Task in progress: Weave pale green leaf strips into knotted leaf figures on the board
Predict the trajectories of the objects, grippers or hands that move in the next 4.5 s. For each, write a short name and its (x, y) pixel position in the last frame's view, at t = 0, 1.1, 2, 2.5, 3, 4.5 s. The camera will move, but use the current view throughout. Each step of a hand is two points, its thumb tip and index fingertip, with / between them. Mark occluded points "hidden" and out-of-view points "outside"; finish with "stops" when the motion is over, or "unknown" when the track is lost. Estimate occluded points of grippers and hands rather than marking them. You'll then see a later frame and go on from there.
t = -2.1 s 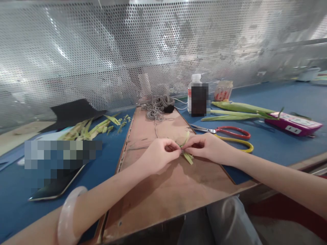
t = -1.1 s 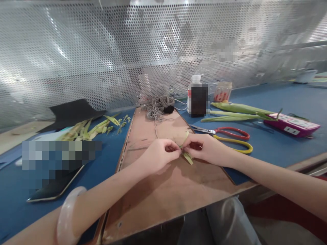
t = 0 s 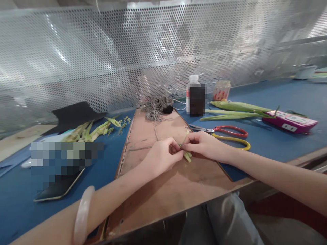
left hand: (183, 152)/(179, 152) (182, 150)/(181, 151) (178, 150)/(181, 152) stops

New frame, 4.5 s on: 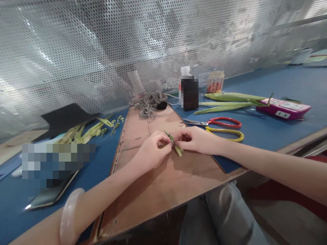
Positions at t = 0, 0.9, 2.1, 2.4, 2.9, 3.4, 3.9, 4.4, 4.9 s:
left hand: (171, 144)/(171, 146) (171, 145)/(172, 145) (174, 145)/(174, 146) (172, 146)/(174, 145) (179, 146)/(175, 143) (176, 142)/(177, 142) (173, 142)/(174, 141) (172, 142)/(173, 141) (178, 143)/(174, 142)
right hand: (179, 145)/(176, 146) (181, 144)/(176, 144) (180, 143)/(179, 146) (183, 141)/(177, 142) (179, 139)/(176, 143) (175, 140)/(175, 145) (177, 138)/(174, 142) (178, 135)/(178, 139) (178, 138)/(180, 143)

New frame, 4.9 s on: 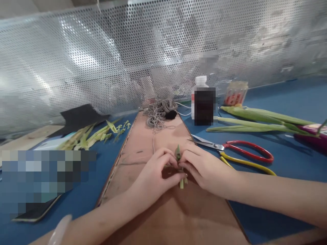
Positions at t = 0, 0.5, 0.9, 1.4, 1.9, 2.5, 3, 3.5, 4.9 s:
left hand: (182, 174)/(178, 171) (174, 161)/(178, 164) (178, 174)/(178, 175) (176, 170)/(176, 173) (173, 166)/(175, 171) (173, 165)/(170, 172) (173, 165)/(168, 172) (170, 164)/(168, 170) (174, 162)/(174, 163)
right hand: (184, 165)/(185, 172) (185, 161)/(185, 168) (185, 163)/(184, 169) (185, 163)/(183, 169) (184, 164)/(183, 171) (185, 161)/(184, 169) (191, 171)/(189, 177) (193, 170)/(185, 174) (184, 169)/(186, 177)

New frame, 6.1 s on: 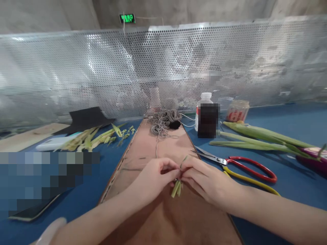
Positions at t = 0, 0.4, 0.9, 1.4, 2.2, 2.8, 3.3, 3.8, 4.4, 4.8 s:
left hand: (184, 171)/(183, 174) (182, 175)/(184, 176) (181, 177)/(181, 173) (181, 177)/(183, 176) (181, 171)/(181, 176) (183, 172)/(181, 176) (181, 172)/(180, 175) (180, 177)/(182, 174) (179, 175)/(181, 173) (180, 174)/(180, 172)
right hand: (187, 177)/(181, 183) (186, 178)/(182, 183) (185, 179)/(183, 180) (181, 178)/(182, 169) (186, 177)/(187, 174) (188, 174)/(186, 177) (183, 176)/(182, 181) (186, 190)/(180, 189) (183, 175)/(185, 179) (182, 176)/(183, 179)

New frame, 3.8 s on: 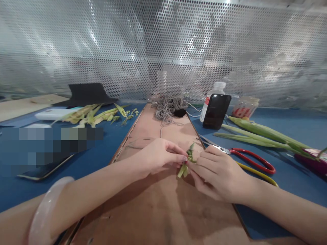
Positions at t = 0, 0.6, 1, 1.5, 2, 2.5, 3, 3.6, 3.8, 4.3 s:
right hand: (194, 171)/(187, 170) (191, 158)/(192, 162) (190, 159)/(190, 162) stops

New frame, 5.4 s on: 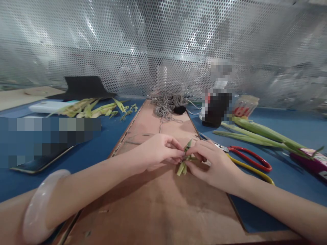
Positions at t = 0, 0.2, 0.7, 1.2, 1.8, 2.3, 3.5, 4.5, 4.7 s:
knotted pale green leaf figure: (185, 157) (185, 157) (186, 157) (186, 157) (185, 157) (185, 157) (185, 152) stops
left hand: (186, 154)/(184, 152) (186, 154)/(184, 151) (186, 158)/(184, 152) (186, 156)/(184, 152) (185, 157)/(184, 152) (185, 156)/(182, 151) (186, 157)/(188, 156) (181, 160)/(185, 160) (180, 161)/(185, 161)
right hand: (189, 160)/(189, 159) (190, 158)/(189, 161) (192, 157)/(192, 164) (190, 163)/(189, 166) (190, 159)/(188, 161) (189, 157)/(190, 163) (193, 161)/(193, 169) (195, 163)/(192, 171) (193, 154)/(189, 158)

